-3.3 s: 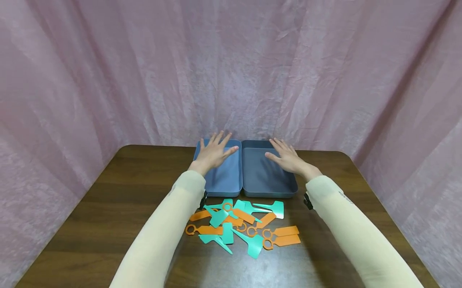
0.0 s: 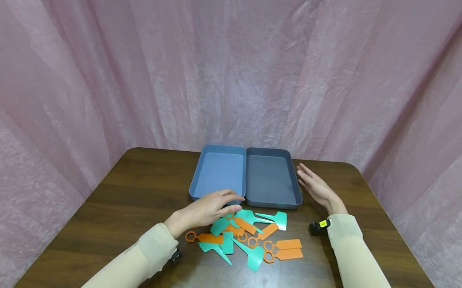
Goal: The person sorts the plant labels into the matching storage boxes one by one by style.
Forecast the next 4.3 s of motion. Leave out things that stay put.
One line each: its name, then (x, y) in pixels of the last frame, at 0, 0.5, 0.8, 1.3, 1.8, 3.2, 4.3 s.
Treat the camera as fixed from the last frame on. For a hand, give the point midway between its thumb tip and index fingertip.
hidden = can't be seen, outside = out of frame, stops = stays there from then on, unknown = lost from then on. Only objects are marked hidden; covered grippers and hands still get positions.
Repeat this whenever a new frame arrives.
left hand: (240, 203) (241, 212) (241, 216) (241, 220) (245, 222) (243, 225) (244, 214)
right hand: (297, 168) (295, 172) (293, 174) stops

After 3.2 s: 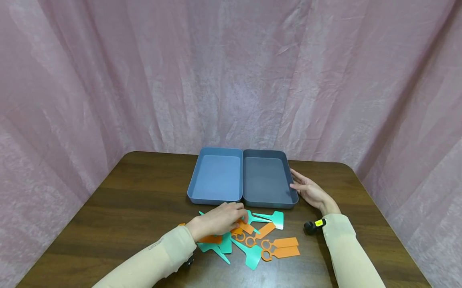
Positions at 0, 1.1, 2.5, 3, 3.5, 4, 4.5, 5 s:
orange ring plant label: (240, 225) (239, 214) (213, 175) (212, 172) (215, 169) (217, 168) (219, 179) (219, 179)
left hand: (241, 225) (241, 213) (215, 172) (214, 169) (217, 167) (218, 164) (220, 165) (222, 166)

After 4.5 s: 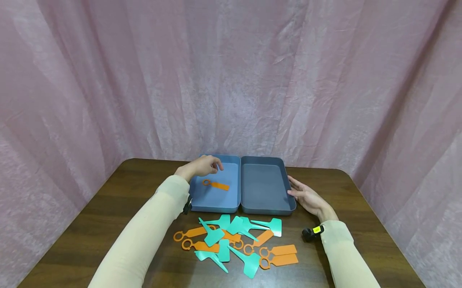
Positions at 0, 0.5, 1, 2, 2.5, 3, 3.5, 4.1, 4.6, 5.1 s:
left hand: (218, 171) (220, 172) (220, 181) (215, 197) (213, 206) (215, 218) (217, 230) (216, 235) (216, 234) (214, 226)

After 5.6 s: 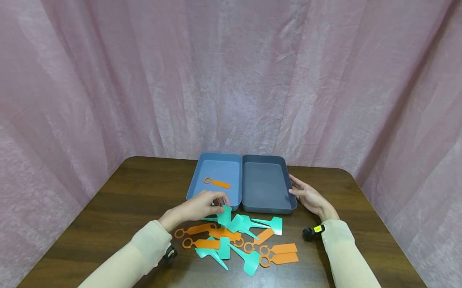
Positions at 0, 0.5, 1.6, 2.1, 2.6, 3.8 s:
green T-shaped plant label: (223, 214) (240, 202) (253, 187) (259, 179) (266, 176) (263, 191)
left hand: (225, 209) (240, 198) (253, 183) (259, 175) (267, 171) (273, 175)

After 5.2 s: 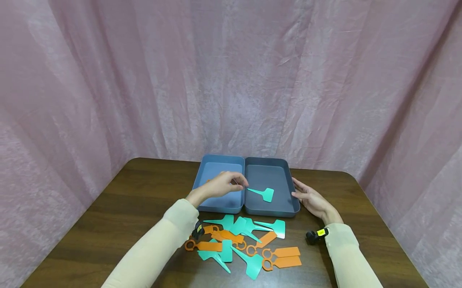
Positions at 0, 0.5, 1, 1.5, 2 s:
left hand: (244, 188) (232, 201) (220, 218) (219, 224) (218, 231)

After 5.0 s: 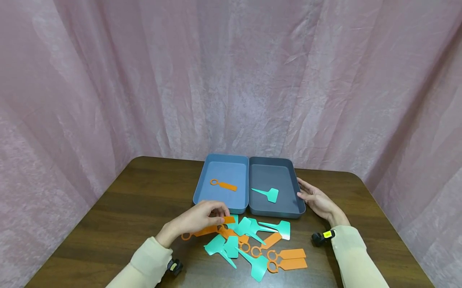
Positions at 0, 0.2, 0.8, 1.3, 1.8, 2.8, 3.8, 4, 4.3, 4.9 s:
orange ring plant label: (220, 222) (220, 219) (220, 209) (218, 198) (219, 184) (221, 179) (220, 193) stops
left hand: (225, 219) (225, 217) (224, 207) (222, 195) (223, 182) (225, 176) (225, 176) (227, 177) (229, 183) (227, 201)

